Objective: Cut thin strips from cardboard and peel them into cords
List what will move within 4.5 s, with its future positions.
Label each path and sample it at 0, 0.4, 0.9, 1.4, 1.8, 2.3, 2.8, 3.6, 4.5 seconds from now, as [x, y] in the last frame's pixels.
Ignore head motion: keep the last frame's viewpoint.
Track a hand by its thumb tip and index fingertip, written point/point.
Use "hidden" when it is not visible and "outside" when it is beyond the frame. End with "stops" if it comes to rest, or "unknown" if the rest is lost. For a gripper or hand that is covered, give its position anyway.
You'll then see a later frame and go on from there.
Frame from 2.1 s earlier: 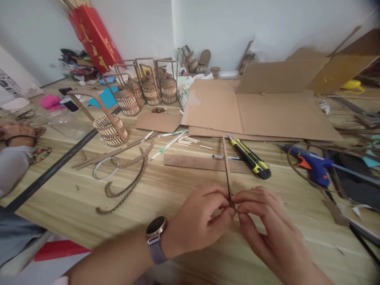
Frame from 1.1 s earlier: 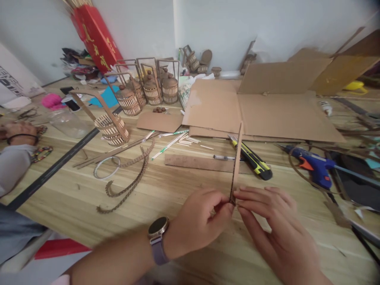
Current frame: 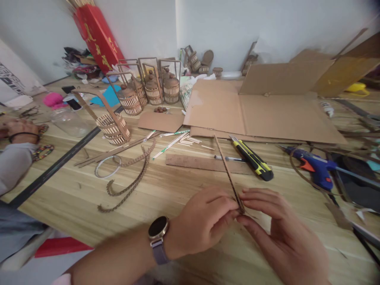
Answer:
thin corrugated cardboard strip: [230, 180] [221, 178] [227, 179] [228, 182] [230, 184] [231, 173] [234, 174] [230, 177] [229, 183]
left hand: [237, 213]/[241, 218] [231, 210]/[237, 213] [240, 211]/[238, 218] [238, 215]/[237, 223] [237, 216]/[237, 226] [235, 209]/[237, 218] [231, 204]/[229, 220] [231, 207]/[226, 222] [239, 212]/[230, 229]
right hand: [239, 213]/[242, 206] [240, 206]/[236, 205] [243, 207]/[239, 210] [243, 210]/[241, 216] [246, 208]/[244, 214] [241, 206]/[240, 211] [241, 203]/[236, 204] [240, 206]/[233, 207] [247, 210]/[241, 211]

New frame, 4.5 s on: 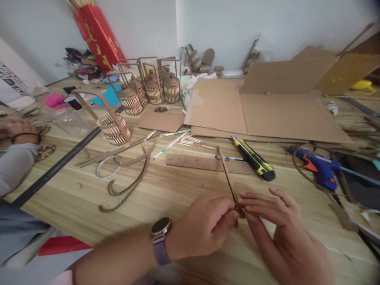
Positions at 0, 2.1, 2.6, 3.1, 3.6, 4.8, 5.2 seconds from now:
thin corrugated cardboard strip: [230, 184] [228, 177] [226, 174] [227, 173] [227, 173] [220, 170] [222, 171]
black-handled scissors: [359, 230] [300, 238] [268, 220] [267, 220] [265, 220] [269, 231] [255, 237]
left hand: [239, 213]/[231, 230] [234, 202]/[236, 218] [219, 186]/[223, 208] [219, 184]/[222, 207] [223, 189]/[220, 212] [220, 186]/[223, 203] [225, 192]/[224, 209]
right hand: [249, 210]/[242, 212] [293, 246]/[284, 222] [261, 230]/[254, 201] [260, 228]/[252, 200] [258, 227]/[253, 200] [277, 237]/[256, 209] [256, 227]/[246, 205]

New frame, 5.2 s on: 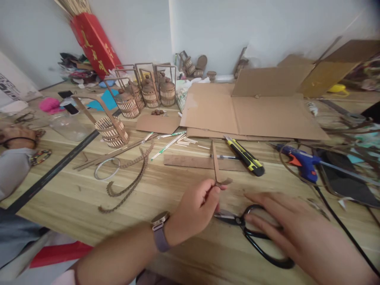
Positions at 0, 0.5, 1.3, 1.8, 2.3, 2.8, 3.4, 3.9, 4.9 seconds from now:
thin corrugated cardboard strip: [216, 168] [214, 176] [224, 180] [224, 173] [229, 172] [222, 180] [223, 170] [225, 178] [231, 170]
black-handled scissors: [245, 224] [240, 216] stops
left hand: [219, 187]/[218, 202] [225, 201]/[225, 211] [232, 210]/[232, 220] [235, 203]/[228, 208] [225, 199]/[221, 215] [227, 205]/[224, 221] [228, 198]/[224, 213] [226, 204]/[221, 217] [223, 200]/[223, 215]
right hand: [247, 217]/[239, 198] [229, 199]/[226, 198] [235, 202]/[241, 213] [236, 202]/[230, 201] [234, 205]/[227, 204] [239, 203]/[236, 204] [236, 205]/[231, 206] [239, 205]/[234, 207] [235, 205]/[227, 206]

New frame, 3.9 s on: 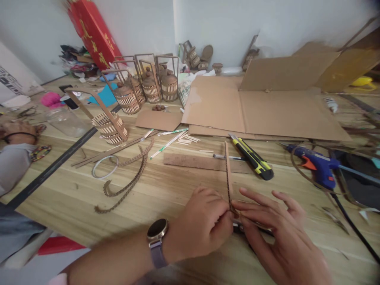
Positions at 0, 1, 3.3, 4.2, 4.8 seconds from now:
thin corrugated cardboard strip: [229, 183] [236, 174] [209, 159] [220, 167] [220, 167]
black-handled scissors: [243, 230] [243, 230] hidden [252, 202] [251, 202]
left hand: [229, 211]/[223, 226] [227, 207]/[226, 224] [206, 168]/[209, 183] [215, 179]/[217, 196] [214, 180]/[217, 197]
right hand: [245, 216]/[239, 217] [241, 215]/[231, 215] unknown

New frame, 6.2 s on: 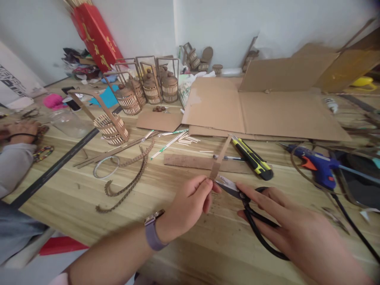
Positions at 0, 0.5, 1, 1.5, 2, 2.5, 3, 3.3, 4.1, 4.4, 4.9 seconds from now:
thin corrugated cardboard strip: [217, 165] [217, 164] [218, 166] [213, 170] [212, 174] [220, 163] [242, 179] [234, 188] [235, 193] [229, 196] [234, 190]
black-handled scissors: [248, 202] [248, 202] [250, 205] [253, 208] [257, 210] [241, 225] stops
left hand: [212, 177]/[215, 193] [212, 179]/[216, 196] [215, 180]/[218, 199] [218, 185]/[217, 203] [222, 192]/[217, 209] [211, 178]/[216, 189] [233, 204]/[224, 220] [240, 215]/[231, 225] [235, 222]/[236, 235] [250, 227]/[234, 231] [232, 220]/[229, 234]

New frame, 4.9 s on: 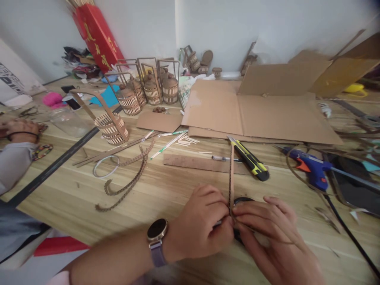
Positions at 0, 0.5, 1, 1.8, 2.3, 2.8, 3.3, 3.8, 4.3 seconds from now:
thin corrugated cardboard strip: [232, 190] [238, 189] [240, 187] [229, 196] [228, 193] [229, 196] [229, 195] [234, 192] [229, 199]
left hand: [230, 218]/[226, 231] [232, 218]/[229, 232] [229, 213]/[227, 226] [232, 215]/[231, 230] [233, 216]/[232, 225] [237, 224]/[239, 230] [247, 227]/[231, 224] [226, 214]/[224, 228] [228, 217]/[227, 232]
right hand: [242, 218]/[239, 223] [246, 218]/[242, 223] [246, 220]/[241, 224] [249, 220]/[246, 226] [239, 214]/[237, 213] [247, 214]/[244, 221] [246, 218]/[242, 221] [243, 219]/[236, 219] [248, 217]/[243, 221]

